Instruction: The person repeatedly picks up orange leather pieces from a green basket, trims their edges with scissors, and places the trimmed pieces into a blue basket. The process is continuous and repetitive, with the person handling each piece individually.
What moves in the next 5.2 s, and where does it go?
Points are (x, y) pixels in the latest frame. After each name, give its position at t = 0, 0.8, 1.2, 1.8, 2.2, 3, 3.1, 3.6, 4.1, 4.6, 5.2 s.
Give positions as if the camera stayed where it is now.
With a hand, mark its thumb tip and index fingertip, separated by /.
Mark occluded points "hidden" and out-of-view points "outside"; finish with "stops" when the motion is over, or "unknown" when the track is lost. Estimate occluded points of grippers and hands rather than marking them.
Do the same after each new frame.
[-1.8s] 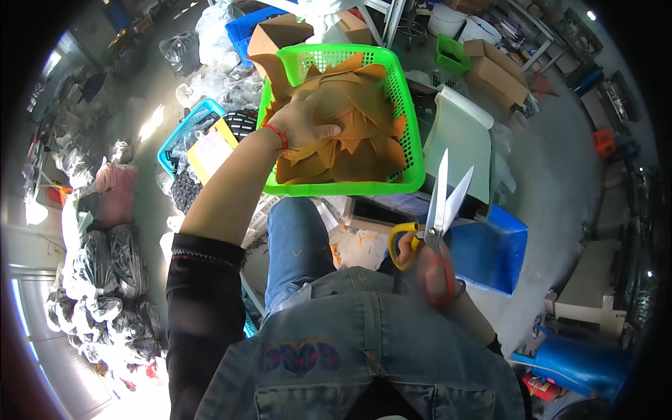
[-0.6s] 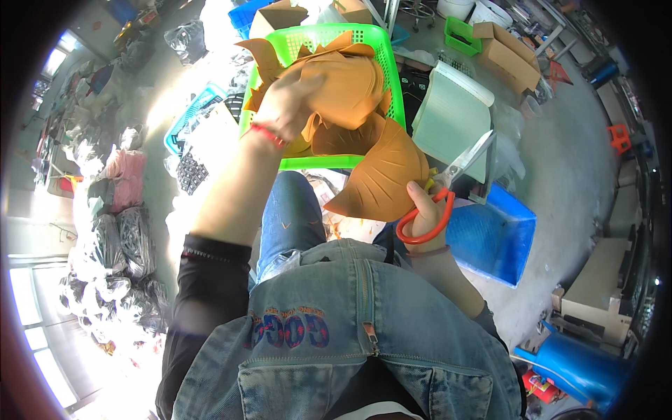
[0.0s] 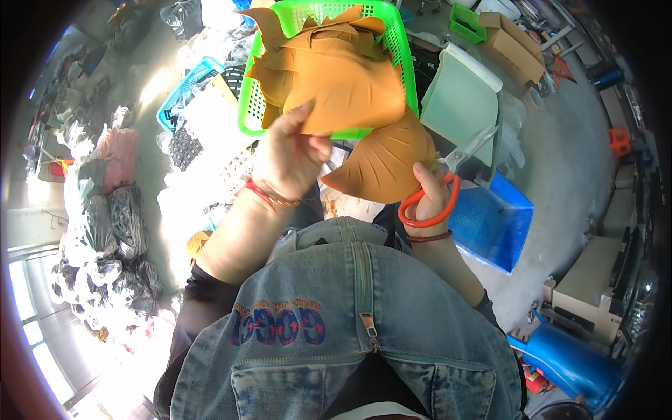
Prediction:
scissors with red and yellow handles: (449, 164) (475, 150) (472, 147) (508, 168) (499, 165) (476, 156) (460, 158) (368, 168) (354, 157) (362, 153) (435, 152)
orange leather piece: (386, 164) (416, 94) (408, 97) (429, 109) (427, 99) (398, 109) (379, 114) (341, 213) (335, 206) (340, 199) (369, 179)
orange leather piece: (346, 97) (405, 149) (401, 166) (427, 173) (421, 178) (406, 183) (392, 188) (167, 192) (206, 244) stops
left hand: (314, 108)/(325, 108) (358, 128)/(363, 110) (367, 147)/(376, 134) (374, 183)/(376, 182) (378, 210)/(380, 212) (386, 187)/(395, 153) (378, 191)/(384, 162) (183, 208)/(173, 198) (208, 244)/(208, 253) (215, 239)/(201, 244) (314, 203)/(330, 170)
right hand: (421, 165)/(419, 148) (442, 162)/(438, 130) (448, 163)/(437, 132) (450, 175)/(466, 145) (454, 168)/(472, 142) (443, 177)/(429, 149) (421, 178)/(415, 153) (352, 205)/(353, 183) (343, 195)/(347, 174) (351, 187)/(353, 168) (402, 170)/(395, 145)

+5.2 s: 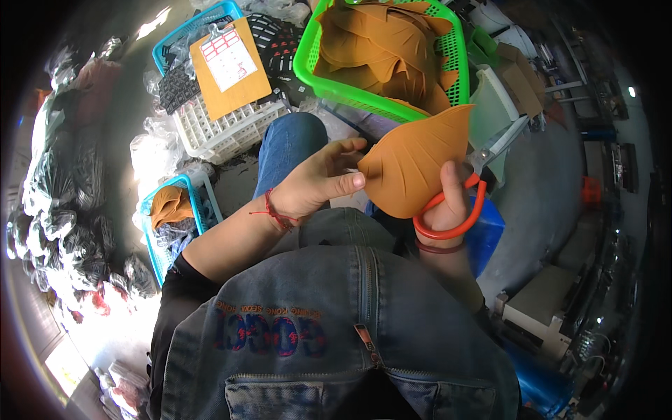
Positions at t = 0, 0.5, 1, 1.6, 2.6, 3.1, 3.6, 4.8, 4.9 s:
scissors with red and yellow handles: (482, 156) (533, 179) (499, 167) (462, 184) (401, 167) (370, 140) (397, 143) (482, 181) (483, 187)
orange leather piece: (415, 163) (472, 191) (461, 160) (435, 153) (354, 218) (170, 231) (184, 233) hidden hidden
left hand: (360, 173)/(363, 144) (486, 163)/(492, 161) (458, 140)/(467, 113) (441, 122)/(443, 92) (351, 206)/(326, 152) (170, 237)/(169, 233) (178, 248)/(185, 242) (213, 88)/(212, 75) (331, 50)/(338, 31)
right hand: (452, 164)/(442, 139) (521, 206)/(500, 177) (481, 200)/(469, 150) (478, 242)/(429, 174) (390, 201)/(391, 171) (364, 167)/(359, 163) (382, 166)/(377, 161) (469, 207)/(453, 174) (475, 211)/(454, 181)

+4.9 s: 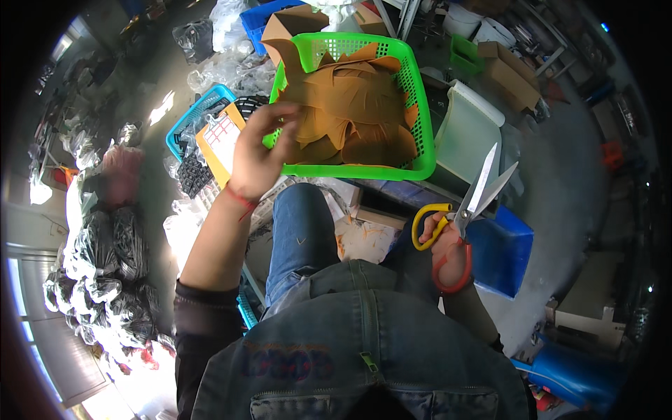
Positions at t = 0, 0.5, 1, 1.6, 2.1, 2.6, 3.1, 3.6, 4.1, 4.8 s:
scissors with red and yellow handles: (461, 217) (478, 227) (497, 186) (456, 193) (433, 164) (446, 173) (448, 208) (476, 225) (488, 225) (474, 221)
orange leather piece: hidden (371, 108) (431, 162) (241, 183) (222, 303) (224, 304) hidden hidden hidden hidden
orange leather piece: hidden hidden hidden hidden hidden hidden (357, 56) (363, 62) (359, 30) (348, 113)
left hand: (287, 136)/(287, 117) (386, 112)/(388, 86) (401, 132)/(419, 133) (224, 198)/(222, 174) (210, 304)/(211, 301) (217, 301)/(219, 295) (281, 85)/(275, 68) (343, 71)/(344, 59) (338, 39)/(340, 26) (290, 52)/(278, 48)
right hand: (453, 245)/(433, 219) (472, 252)/(453, 228) (458, 205)/(457, 192) (432, 212)/(424, 203) (426, 195)/(413, 186) (423, 213)/(417, 197) (441, 255)/(426, 210) (471, 260)/(454, 224) (486, 257)/(465, 225) (472, 258)/(452, 226)

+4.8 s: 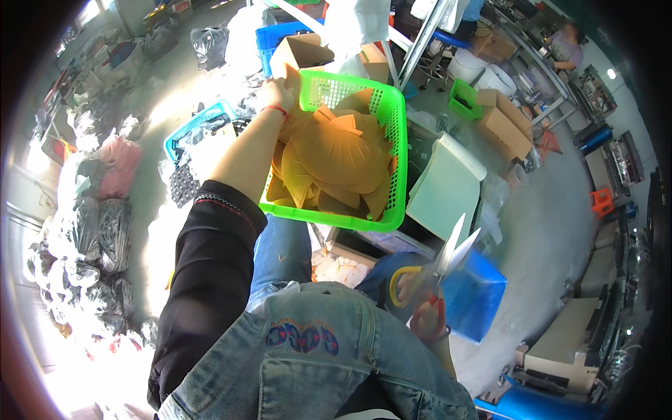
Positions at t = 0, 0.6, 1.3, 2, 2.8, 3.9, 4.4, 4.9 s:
scissors with red and yellow handles: (434, 274) (445, 250) (394, 264) (390, 272) (453, 266) (459, 284) (455, 266) (456, 268)
orange leather piece: (290, 89) (360, 155) (308, 184) (328, 212) (401, 260) (415, 252) (407, 251) (432, 253)
orange leather piece: hidden hidden hidden hidden hidden (352, 160) (365, 151) (399, 242)
left hand: (292, 85)/(281, 79) (327, 112)/(346, 98) (331, 226)/(332, 194) (345, 259)/(351, 220) (342, 150)/(329, 127) (353, 169)/(347, 134) (343, 164)/(347, 152) (373, 274)/(387, 248)
right hand: (425, 308)/(413, 275) (430, 285)/(416, 246) (379, 317)/(376, 259) (392, 317)/(369, 274) (421, 273)/(420, 250) (412, 279)/(426, 258) (416, 269)/(423, 248) (418, 277)/(424, 246)

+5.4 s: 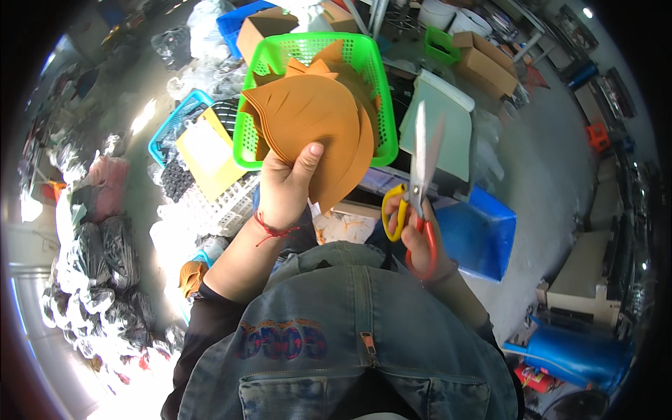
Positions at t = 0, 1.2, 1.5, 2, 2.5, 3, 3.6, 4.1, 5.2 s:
scissors with red and yellow handles: (418, 193) (403, 202) (401, 210) (418, 170) (420, 186) (416, 204) (360, 217) (345, 203) (330, 220)
orange leather piece: (341, 142) (355, 172) (344, 169) (352, 192) (362, 188) (356, 197) (299, 226) (298, 211) (300, 240)
orange leather piece: (310, 126) (351, 166) (341, 163) (347, 186) (360, 186) (352, 198) (297, 227) (296, 212) (298, 240)
left hand: (317, 146)/(323, 131) (344, 181)/(358, 169) (335, 178)/(349, 165) (343, 192)/(343, 147) (341, 199)/(336, 154) (332, 224)/(313, 173) (255, 212)/(264, 191) (285, 199)/(291, 180) (290, 207)/(293, 190)
right hand: (400, 228)/(395, 200) (407, 249)/(380, 203) (410, 250)/(384, 214) (415, 189)/(381, 176) (376, 211)/(376, 172) (367, 224)/(365, 187) (328, 236)/(322, 210) (327, 243)/(335, 203) (328, 259)/(324, 221)

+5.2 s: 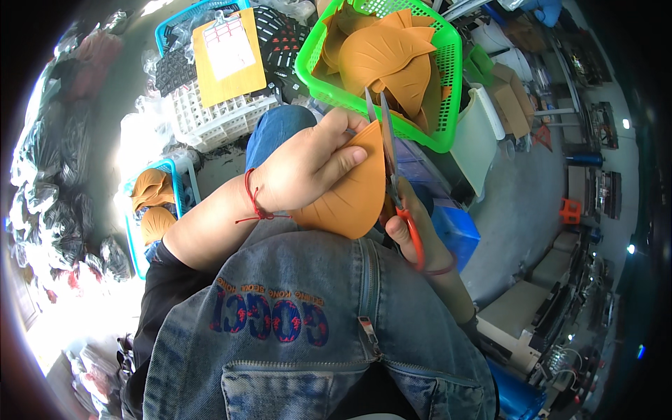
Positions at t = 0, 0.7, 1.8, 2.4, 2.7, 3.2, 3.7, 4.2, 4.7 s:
scissors with red and yellow handles: (394, 184) (405, 167) (429, 151) (456, 177) (457, 193) (471, 212) (477, 221) (478, 225) (480, 229)
orange leather piece: (350, 191) (357, 162) (155, 222) hidden hidden hidden hidden hidden hidden
orange leather piece: (348, 191) (354, 162) (153, 222) hidden hidden hidden hidden hidden hidden
orange leather piece: (380, 56) (380, 56) (380, 56) (380, 56) (380, 56) (365, 25) hidden hidden hidden
orange leather piece: hidden hidden hidden hidden (415, 75) (415, 75) (423, 92) (428, 88) (376, 75)
left hand: (357, 152)/(363, 134) (349, 136)/(347, 108) (166, 229)/(161, 230) (143, 173)/(137, 171) (355, 58)/(356, 35) (384, 16)/outside (434, 71)/(451, 75) (430, 55)/(440, 65) (368, 44)/(389, 46)
right hand: (390, 226)/(374, 180) (370, 191)/(381, 159) (412, 164)/(394, 154) (438, 194)/(415, 188) (445, 213)/(427, 191) (464, 226)/(446, 205) (471, 231)/(455, 212) (472, 231)/(459, 217) (474, 232)/(463, 220)

